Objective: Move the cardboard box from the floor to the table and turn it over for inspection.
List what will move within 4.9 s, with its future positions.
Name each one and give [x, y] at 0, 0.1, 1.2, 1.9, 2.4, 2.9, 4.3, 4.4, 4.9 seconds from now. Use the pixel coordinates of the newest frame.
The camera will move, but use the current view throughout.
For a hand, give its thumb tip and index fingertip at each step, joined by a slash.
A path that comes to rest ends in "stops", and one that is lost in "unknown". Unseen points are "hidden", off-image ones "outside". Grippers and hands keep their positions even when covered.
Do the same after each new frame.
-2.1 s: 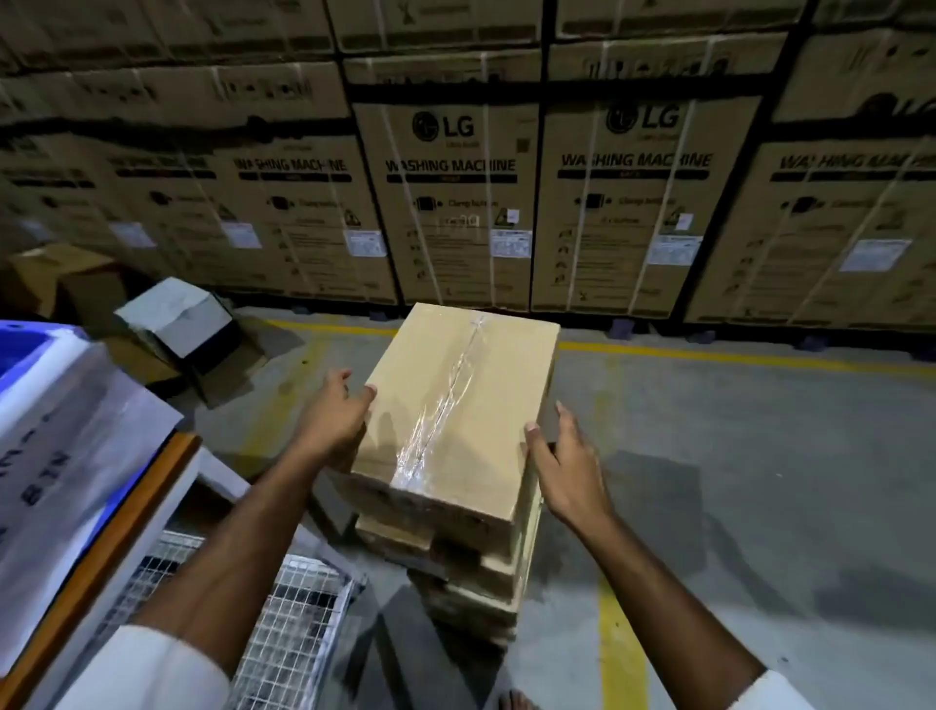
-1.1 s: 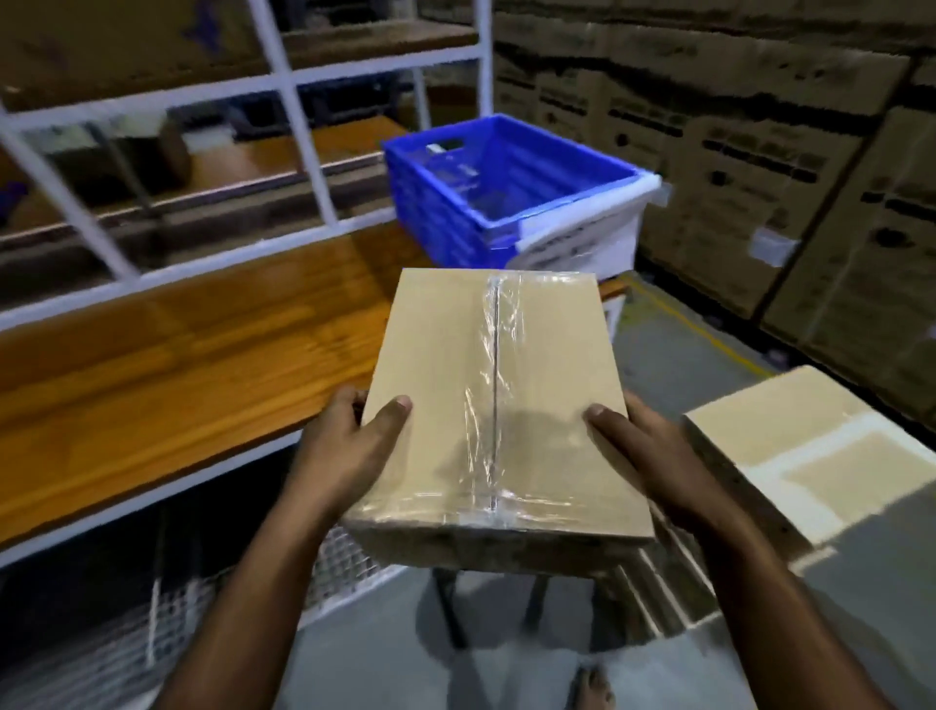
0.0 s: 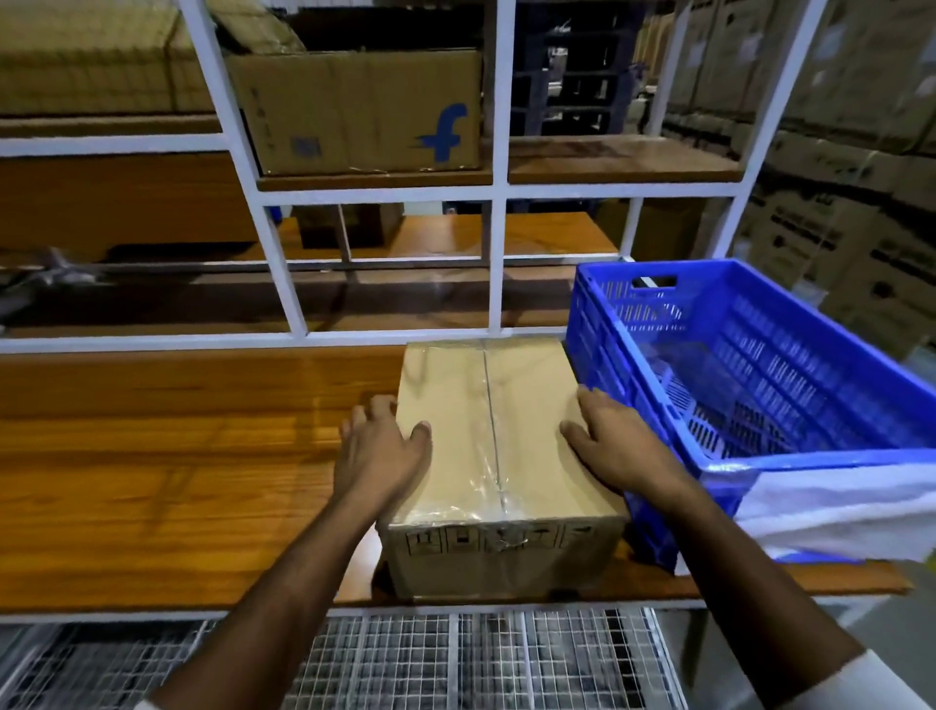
taped brown Pico cardboard box: [500, 466] [497, 466] [497, 468] [495, 468] [494, 473] [494, 470] [493, 468] [492, 443] [526, 415]
left hand: [423, 419]/[394, 400] [433, 396]/[421, 369] [463, 373]/[453, 348] [466, 415]/[452, 378] [494, 446]/[493, 404] [458, 449]/[452, 406] [425, 472]/[422, 431] [423, 467]/[417, 428] [453, 387]/[465, 361]
right hand: [562, 421]/[577, 398] [534, 405]/[547, 367] [504, 375]/[514, 347] [510, 411]/[519, 378] [494, 438]/[492, 405] [528, 444]/[537, 406] [559, 475]/[586, 457] [542, 456]/[589, 412] [465, 415]/[470, 395]

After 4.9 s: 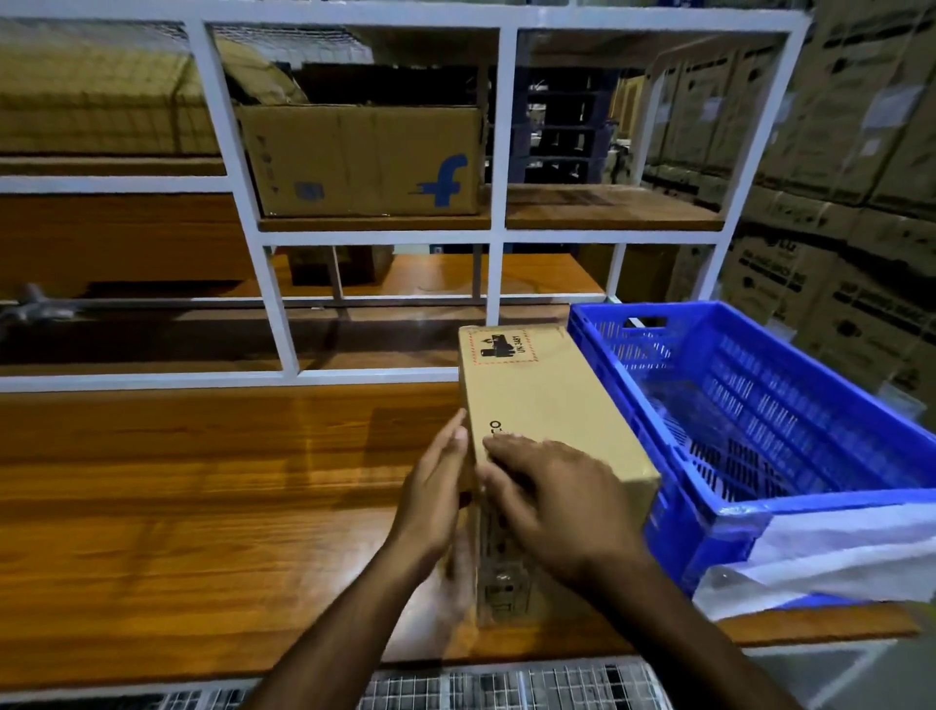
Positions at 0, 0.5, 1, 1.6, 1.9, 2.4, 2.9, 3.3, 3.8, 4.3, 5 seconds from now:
taped brown Pico cardboard box: [544, 461] [550, 478] [549, 475] [551, 474] [551, 475] [550, 484] [546, 489] [548, 495] [546, 493] [462, 481] [486, 492]
left hand: [466, 432]/[476, 405] [515, 343]/[513, 334] [513, 357]/[505, 335] [528, 374]/[523, 344] [518, 394]/[510, 361] [539, 423]/[532, 383] [522, 441]/[523, 399] [559, 469]/[559, 416] [517, 484]/[520, 438] [458, 457]/[427, 417] [394, 501]/[400, 460]
right hand: [485, 463]/[484, 440] [517, 345]/[512, 329] [541, 355]/[541, 333] [534, 374]/[524, 351] [551, 390]/[548, 362] [541, 418]/[528, 388] [577, 435]/[566, 397] [561, 464]/[543, 422] [598, 493]/[583, 450] [471, 524]/[498, 438] [434, 507]/[426, 484]

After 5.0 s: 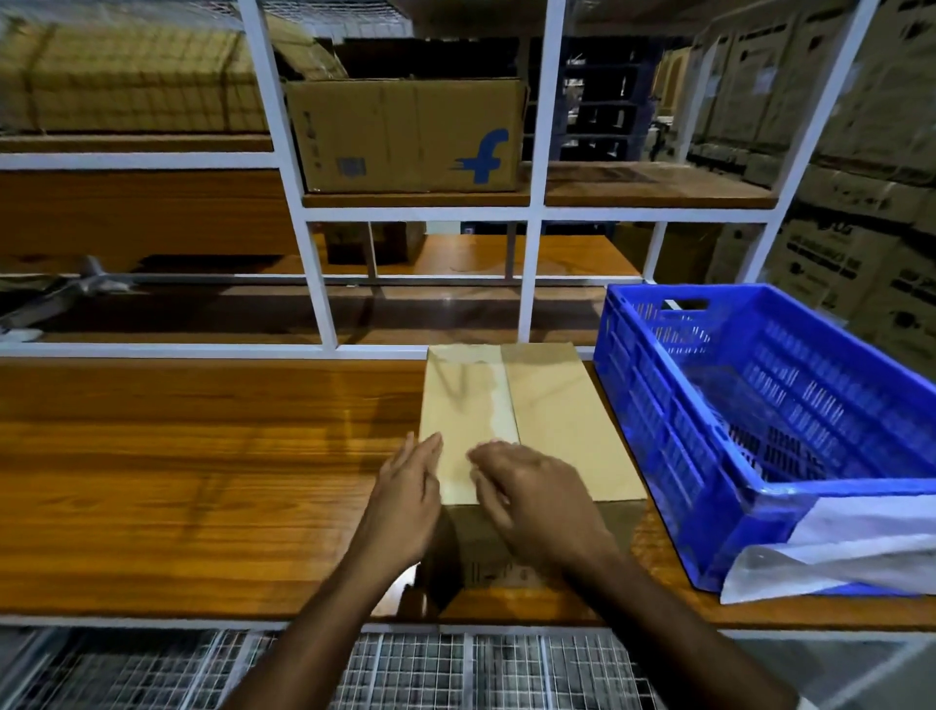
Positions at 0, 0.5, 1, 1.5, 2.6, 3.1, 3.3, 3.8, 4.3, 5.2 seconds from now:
taped brown Pico cardboard box: [524, 461] [517, 471] [519, 471] [519, 467] [523, 469] [523, 471] [527, 473] [526, 472] [527, 447] [511, 444]
left hand: [435, 466]/[440, 428] [500, 366]/[499, 340] [481, 375]/[478, 352] [510, 400]/[508, 372] [509, 442]/[505, 405] [514, 477]/[515, 433] [521, 483]/[521, 439] [472, 470]/[464, 431] [493, 446]/[478, 418] [489, 328]/[481, 319]
right hand: [475, 472]/[466, 451] [503, 364]/[504, 344] [530, 378]/[528, 353] [517, 401]/[510, 377] [538, 441]/[529, 407] [540, 472]/[529, 435] [532, 481]/[522, 443] [578, 495]/[606, 443] [530, 482]/[578, 374] [495, 333]/[495, 311]

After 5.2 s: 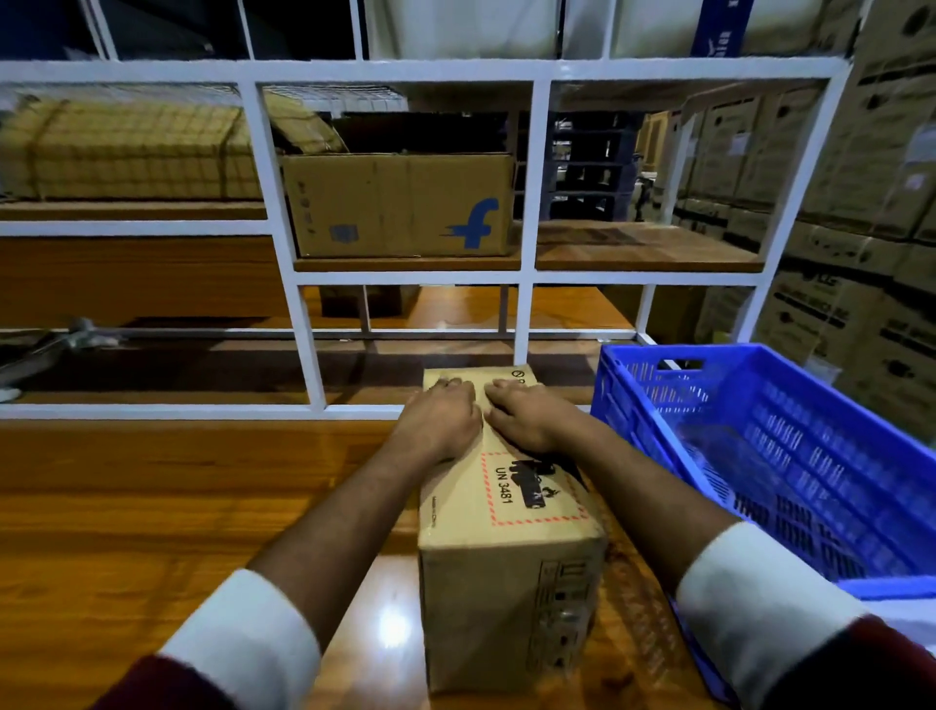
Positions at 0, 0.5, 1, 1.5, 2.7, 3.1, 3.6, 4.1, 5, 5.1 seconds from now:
taped brown Pico cardboard box: [505, 527] [500, 519] [498, 517] [503, 516] [499, 521] [497, 525] [497, 509] [502, 459] [500, 502] [502, 499]
left hand: [480, 401]/[472, 389] [479, 392]/[474, 378] [476, 416]/[476, 389] [475, 434]/[470, 402] [469, 485]/[469, 444] [498, 525]/[500, 469] [446, 464]/[448, 433] [459, 441]/[446, 416] [416, 431]/[393, 381] [417, 375]/[413, 348]
right hand: [486, 406]/[486, 381] [487, 395]/[488, 372] [497, 414]/[492, 389] [505, 433]/[502, 400] [525, 486]/[519, 445] [514, 524]/[501, 469] [536, 471]/[536, 445] [529, 464]/[552, 427] [619, 500]/[596, 466] [608, 416]/[586, 395]

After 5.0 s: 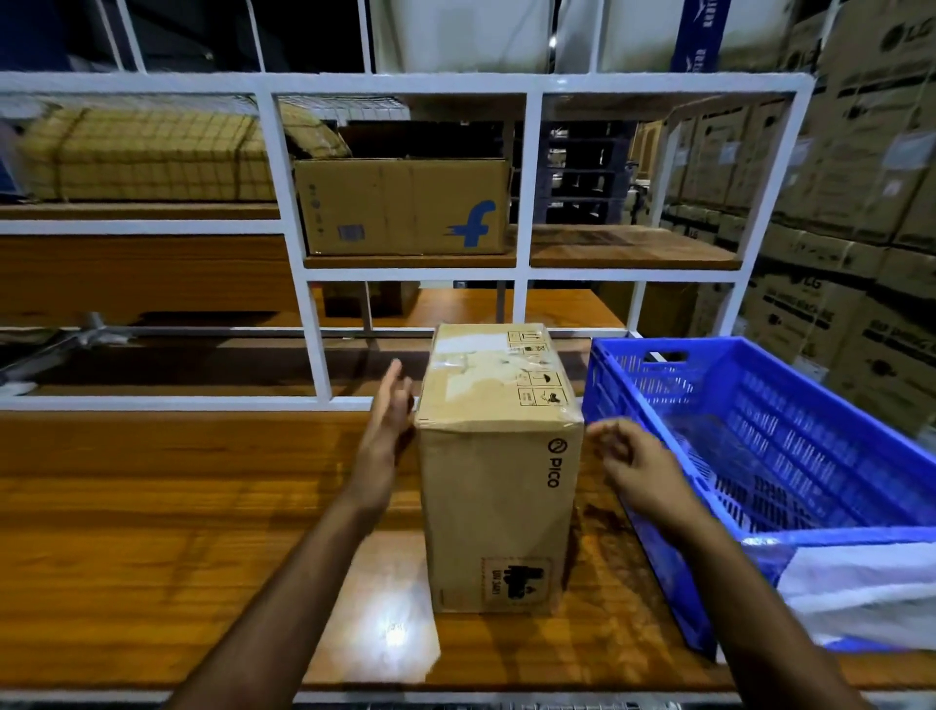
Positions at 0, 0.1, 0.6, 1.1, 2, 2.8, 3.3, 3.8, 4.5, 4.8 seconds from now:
taped brown Pico cardboard box: [497, 466] [498, 463] [497, 464] [499, 465] [500, 471] [500, 473] [501, 478] [476, 472] [450, 469] [471, 486]
left hand: [425, 392]/[402, 357] [424, 350]/[420, 330] [488, 342]/[492, 336] [479, 350]/[474, 335] [481, 374]/[474, 357] [487, 409]/[486, 376] [502, 423]/[501, 383] [460, 465]/[436, 380] [387, 484]/[360, 438] [373, 544]/[375, 447]
right hand: [603, 466]/[583, 435] [592, 389]/[573, 370] [489, 341]/[486, 331] [513, 348]/[512, 333] [521, 368]/[516, 353] [536, 400]/[523, 374] [529, 428]/[513, 388] [517, 527]/[579, 431] [493, 489]/[507, 421] [435, 516]/[415, 471]

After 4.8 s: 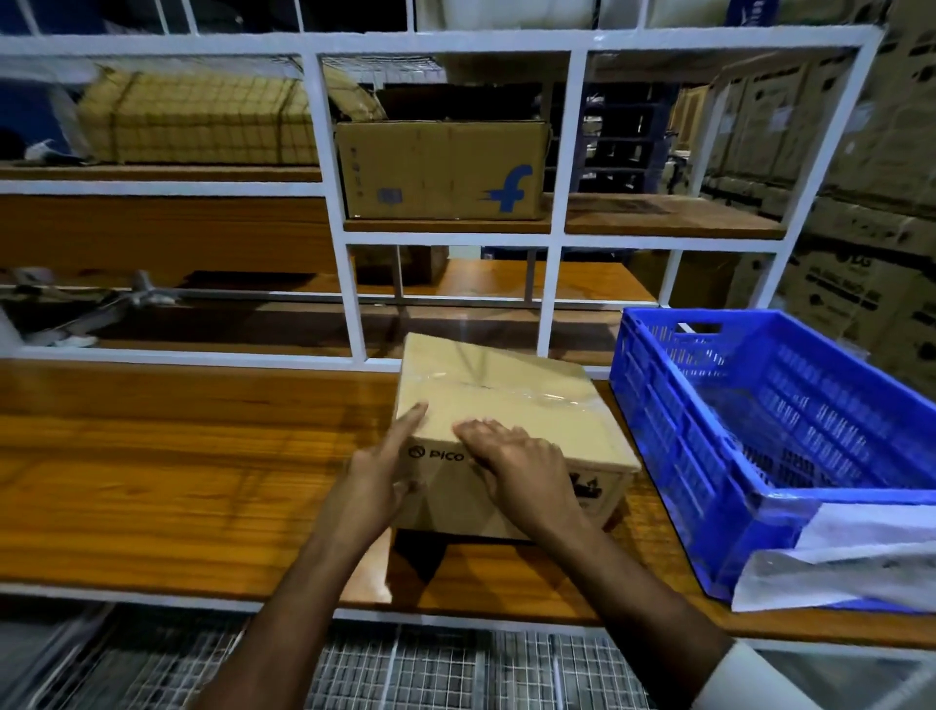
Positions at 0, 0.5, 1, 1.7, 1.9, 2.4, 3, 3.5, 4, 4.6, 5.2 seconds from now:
taped brown Pico cardboard box: [505, 436] [502, 454] [532, 411] [512, 406] [517, 410] [513, 413] [516, 412] [516, 416] [517, 422] [518, 422] [547, 435]
left hand: [415, 482]/[418, 393] [422, 497]/[411, 438] [466, 482]/[451, 443] [467, 349]/[462, 340] [481, 303]/[482, 296] [500, 307]/[499, 290] [499, 321]/[503, 308] [497, 347]/[496, 327] [534, 370]/[532, 332] [507, 380]/[503, 349] [460, 317]/[448, 310]
right hand: [472, 459]/[454, 417] [561, 490]/[586, 424] [552, 412]/[594, 314] [511, 343]/[507, 312] [519, 311]/[510, 298] [498, 306]/[498, 290] [522, 320]/[513, 305] [547, 343]/[536, 323] [539, 360]/[524, 335] [565, 343]/[548, 328] [502, 375]/[517, 375]

